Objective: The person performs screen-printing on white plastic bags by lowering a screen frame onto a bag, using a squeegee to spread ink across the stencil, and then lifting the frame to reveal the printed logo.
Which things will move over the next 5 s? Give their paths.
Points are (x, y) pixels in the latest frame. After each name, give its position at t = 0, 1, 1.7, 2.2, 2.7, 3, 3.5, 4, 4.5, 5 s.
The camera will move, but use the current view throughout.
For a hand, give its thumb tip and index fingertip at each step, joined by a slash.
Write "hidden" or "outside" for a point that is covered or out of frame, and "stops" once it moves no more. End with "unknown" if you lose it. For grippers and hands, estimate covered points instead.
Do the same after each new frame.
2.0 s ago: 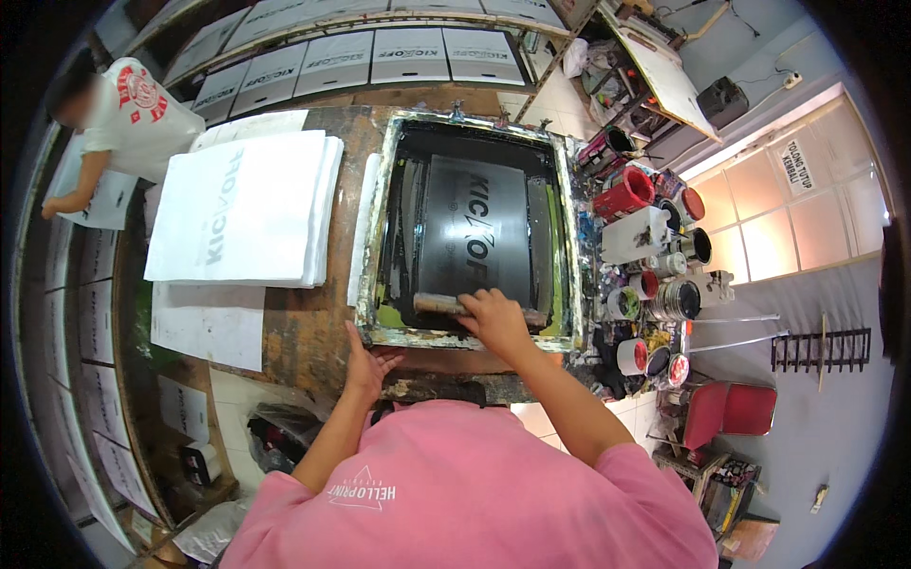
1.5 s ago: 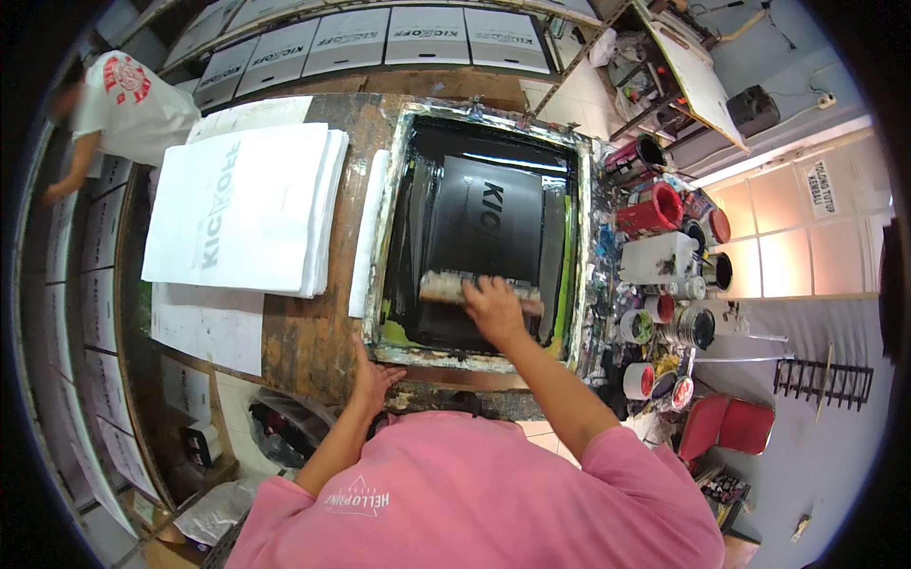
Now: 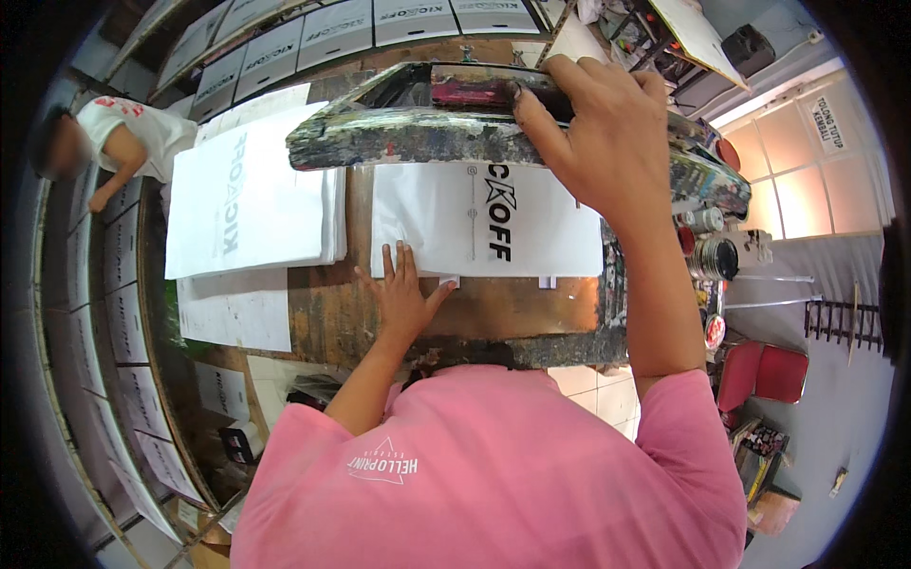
wooden squeegee: (527, 97) (536, 63) (516, 50) (549, 49) (500, 190) (495, 113) (502, 276) (494, 232) (496, 173) (518, 212)
ink-stained screen printing frame: (512, 121) (527, 101) (494, 88) (497, 83) (489, 183) (486, 192) (494, 184) (492, 188) (494, 189) (484, 159)
white KICKOFF plastic bag: (484, 216) (284, 220) (198, 398) (198, 398) (198, 398) (198, 398) (198, 398) hidden hidden hidden
left hand: (447, 280)/(409, 244) (198, 250)/(171, 244) (535, 301)/(534, 249) (543, 290)/(539, 228) (355, 301)/(396, 298) (356, 302)/(387, 303) (361, 293)/(393, 293) (363, 295)/(395, 303) (360, 300)/(395, 301) (314, 286)/(365, 240)
right hand: (520, 99)/(552, 79) (524, 66)/(563, 64) (526, 45)/(568, 60) (547, 48)/(569, 13) (510, 209)/(496, 183) (485, 120)/(480, 103) (485, 294)/(487, 271) (480, 249)/(480, 226) (480, 179)/(491, 172) (511, 227)/(527, 195)

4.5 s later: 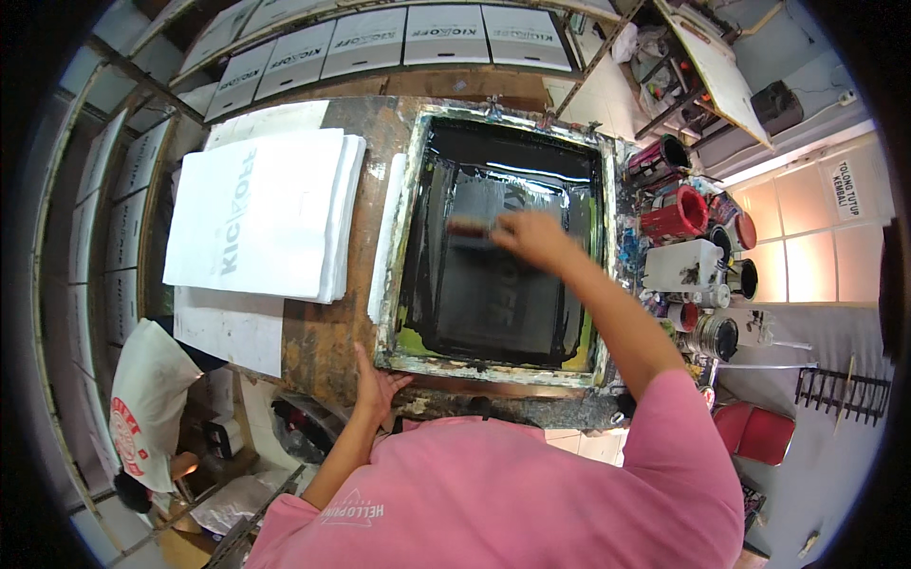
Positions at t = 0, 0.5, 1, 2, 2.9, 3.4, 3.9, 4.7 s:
wooden squeegee: (510, 232) (525, 309) (562, 184) (575, 179) (567, 149) (531, 281) (517, 164) (495, 351)
ink-stained screen printing frame: (505, 245) (500, 250) (509, 191) (547, 206) (529, 187) (510, 250) (503, 253) (506, 245)
white KICKOFF plastic bag: (489, 269) (489, 269) (484, 275) (268, 245) (215, 418) stops
left hand: (355, 343)/(390, 343) (309, 350)/(365, 302) (445, 332)/(408, 290) (198, 276)/(178, 273) (523, 367)/(515, 315) (282, 339)/(373, 282) (346, 349)/(389, 347) (361, 333)/(401, 340)
right hand: (493, 238)/(505, 229) (516, 322)/(537, 295) (556, 198)/(597, 172) (563, 186)/(604, 159) (559, 152)/(613, 168) (530, 310)/(544, 252) (505, 169)/(500, 155) (474, 363)/(480, 344)

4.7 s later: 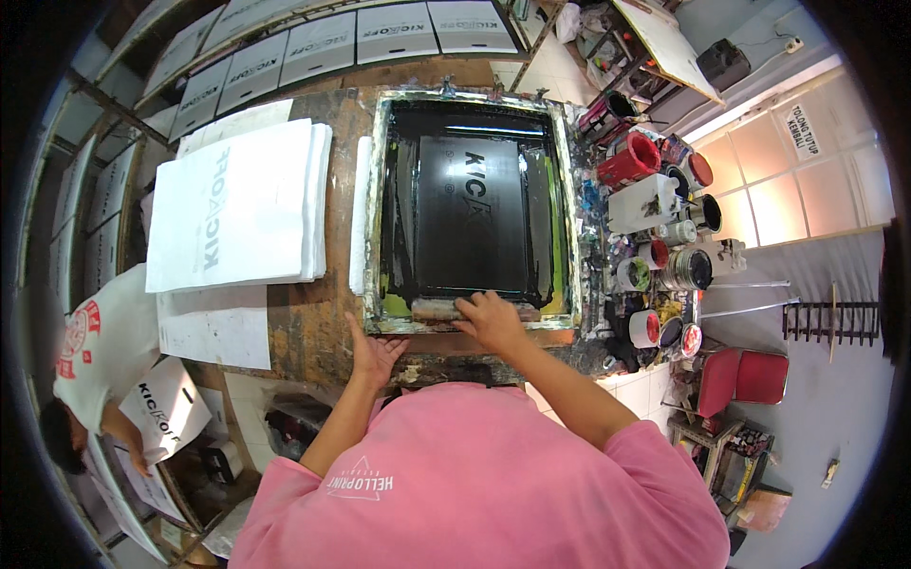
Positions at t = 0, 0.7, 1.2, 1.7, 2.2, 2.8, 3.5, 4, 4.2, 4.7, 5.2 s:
wooden squeegee: (475, 310) (468, 150) (498, 269) (505, 132) (511, 66) (517, 100) (506, 90) (511, 101) (501, 100) (508, 135) (471, 144)
ink-stained screen printing frame: (471, 211) (467, 218) (478, 198) (484, 147) (487, 103) (504, 140) (497, 133) (494, 137) (491, 135) (498, 160) (469, 217)
white KICKOFF plastic bag: hidden hidden hidden (462, 239) (376, 219) (246, 305) stops
left hand: (344, 312)/(383, 319) (342, 320)/(382, 327) (313, 321)/(360, 288) (429, 297)/(388, 261) (265, 292)/(236, 263) (445, 303)/(429, 244) (508, 330)/(502, 271) (516, 330)/(512, 276) (517, 330)/(513, 277) (499, 313)/(474, 245) (334, 323)/(364, 331)
right hand: (458, 325)/(460, 305) (452, 157)/(462, 149) (486, 283)/(499, 255) (502, 138)/(533, 126) (511, 74)/(537, 60) (515, 101)/(550, 94) (507, 95)/(547, 95) (506, 92)/(546, 97) (507, 94)/(545, 97) (503, 150)/(525, 97) (459, 156)/(455, 140)

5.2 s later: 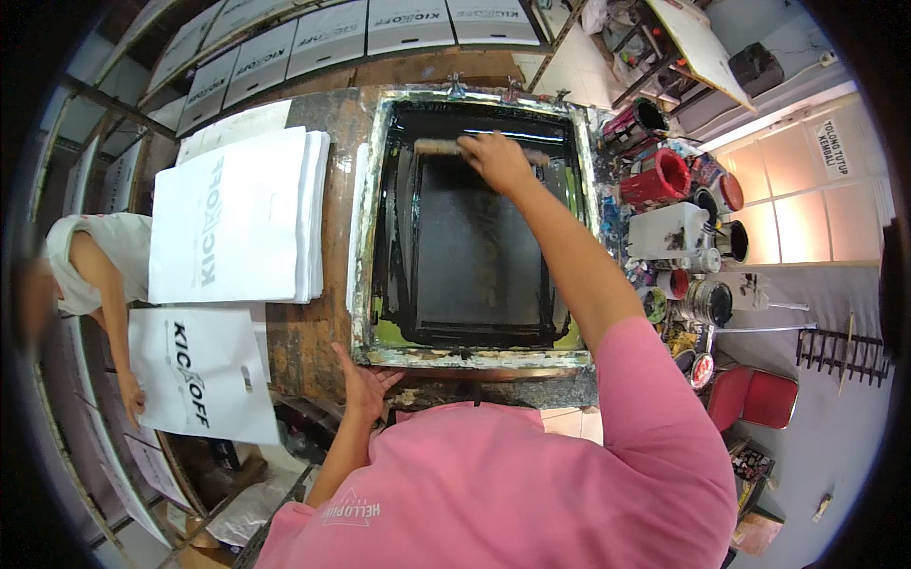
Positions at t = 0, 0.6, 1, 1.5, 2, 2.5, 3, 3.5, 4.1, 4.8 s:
wooden squeegee: (481, 151) (482, 325) (478, 310) (475, 163) (490, 327) (500, 178) (502, 128) (501, 146) (506, 133) (503, 134)
ink-stained screen printing frame: (477, 230) (480, 229) (477, 229) (476, 230) (481, 240) (488, 204) (486, 166) (489, 178) (492, 186) (479, 185)
white KICKOFF plastic bag: hidden hidden hidden hidden hidden (466, 273) (424, 272) (263, 267) (141, 357) (141, 357)
left hand: (330, 343)/(365, 344) (334, 339)/(378, 333) (343, 333)/(380, 338) (339, 342)/(380, 343) (302, 351)/(344, 324) (422, 329)/(381, 287) (324, 305)/(295, 276) (182, 320)/(162, 310) (506, 307)/(510, 278) (513, 314)/(498, 260)
right hand: (468, 163)/(463, 146) (464, 338)/(465, 312) (462, 324)/(462, 301) (454, 176)/(463, 165) (478, 336)/(490, 310) (484, 182)/(540, 165) (485, 130)/(550, 120) (483, 143)/(537, 122) (496, 130)/(558, 131) (508, 152)/(558, 127)

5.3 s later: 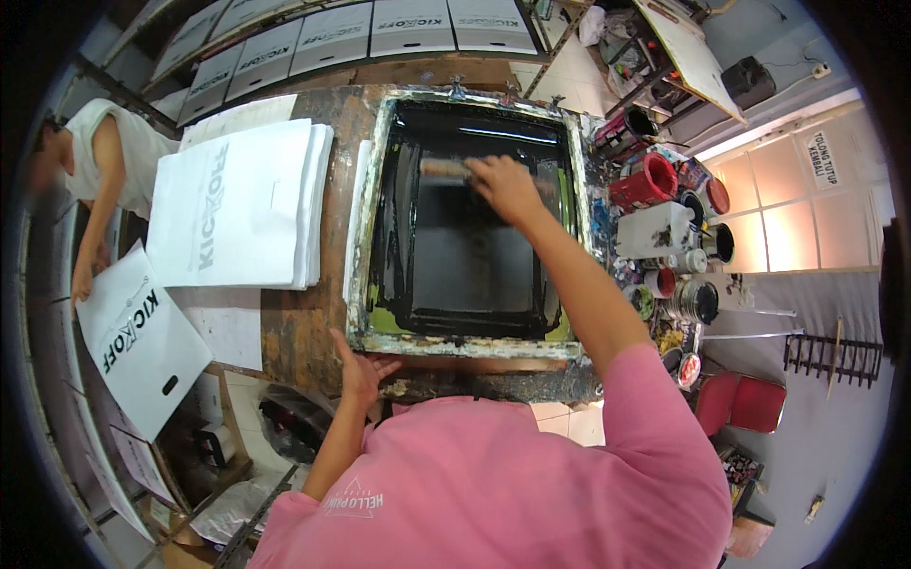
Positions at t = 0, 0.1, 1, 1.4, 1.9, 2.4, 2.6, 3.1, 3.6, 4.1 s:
wooden squeegee: (484, 174) (481, 150) (471, 318) (473, 166) (480, 322) (513, 202) (515, 163) (512, 114) (514, 138) (523, 97)
ink-stained screen printing frame: (474, 225) (472, 228) (474, 225) (471, 229) (474, 226) (494, 213) (496, 191) (493, 146) (497, 169) (506, 141)
white KICKOFF plastic bag: (460, 259) (460, 259) (460, 259) (460, 259) (460, 259) (460, 259) (462, 264) (410, 250) (249, 247) (264, 246)
left hand: (329, 330)/(366, 334) (329, 332)/(364, 337) (346, 323)/(376, 334) (339, 332)/(367, 342) (329, 337)/(367, 337) (416, 301)/(375, 259) (422, 318)/(382, 276) (307, 290)/(282, 261) (199, 274)/(166, 276) (501, 310)/(511, 284)
right hand: (473, 187)/(467, 167) (466, 160)/(462, 143) (459, 327)/(454, 302) (455, 178)/(460, 162) (467, 331)/(475, 310) (503, 205)/(535, 185) (507, 170)/(546, 163) (514, 117)/(554, 106) (527, 141)/(561, 123) (519, 100)/(559, 76)

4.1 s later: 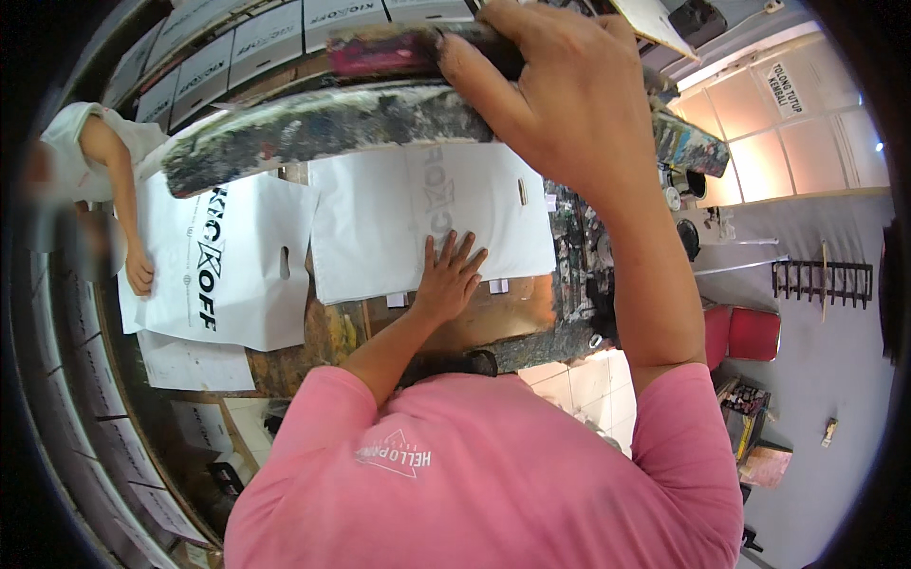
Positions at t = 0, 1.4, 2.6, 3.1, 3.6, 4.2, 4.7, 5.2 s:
wooden squeegee: (455, 51) (424, 140) (457, 274) (443, 168) (435, 79) (427, 99) (455, 306) (429, 177)
ink-stained screen printing frame: (444, 100) (433, 204) (442, 211) (430, 177) (414, 111) (406, 132) (435, 204) (432, 200)
white KICKOFF plastic bag: (431, 213) hidden hidden (427, 239) (390, 230) (205, 264) (192, 267) (192, 267)
left hand: (479, 278)/(484, 250) (314, 336)/(352, 341) (289, 344)/(328, 302) (399, 293)/(353, 260) (294, 284)/(263, 256) (165, 316)/(136, 306) (319, 322)/(371, 318) (326, 327)/(367, 330)
right hand: (450, 53)/(492, 24) (407, 154)/(408, 134) (436, 293)/(451, 262) (439, 183)/(472, 156) (439, 95)/(469, 64) (453, 115)/(470, 47) (444, 323)/(440, 297) (415, 194)/(414, 174)

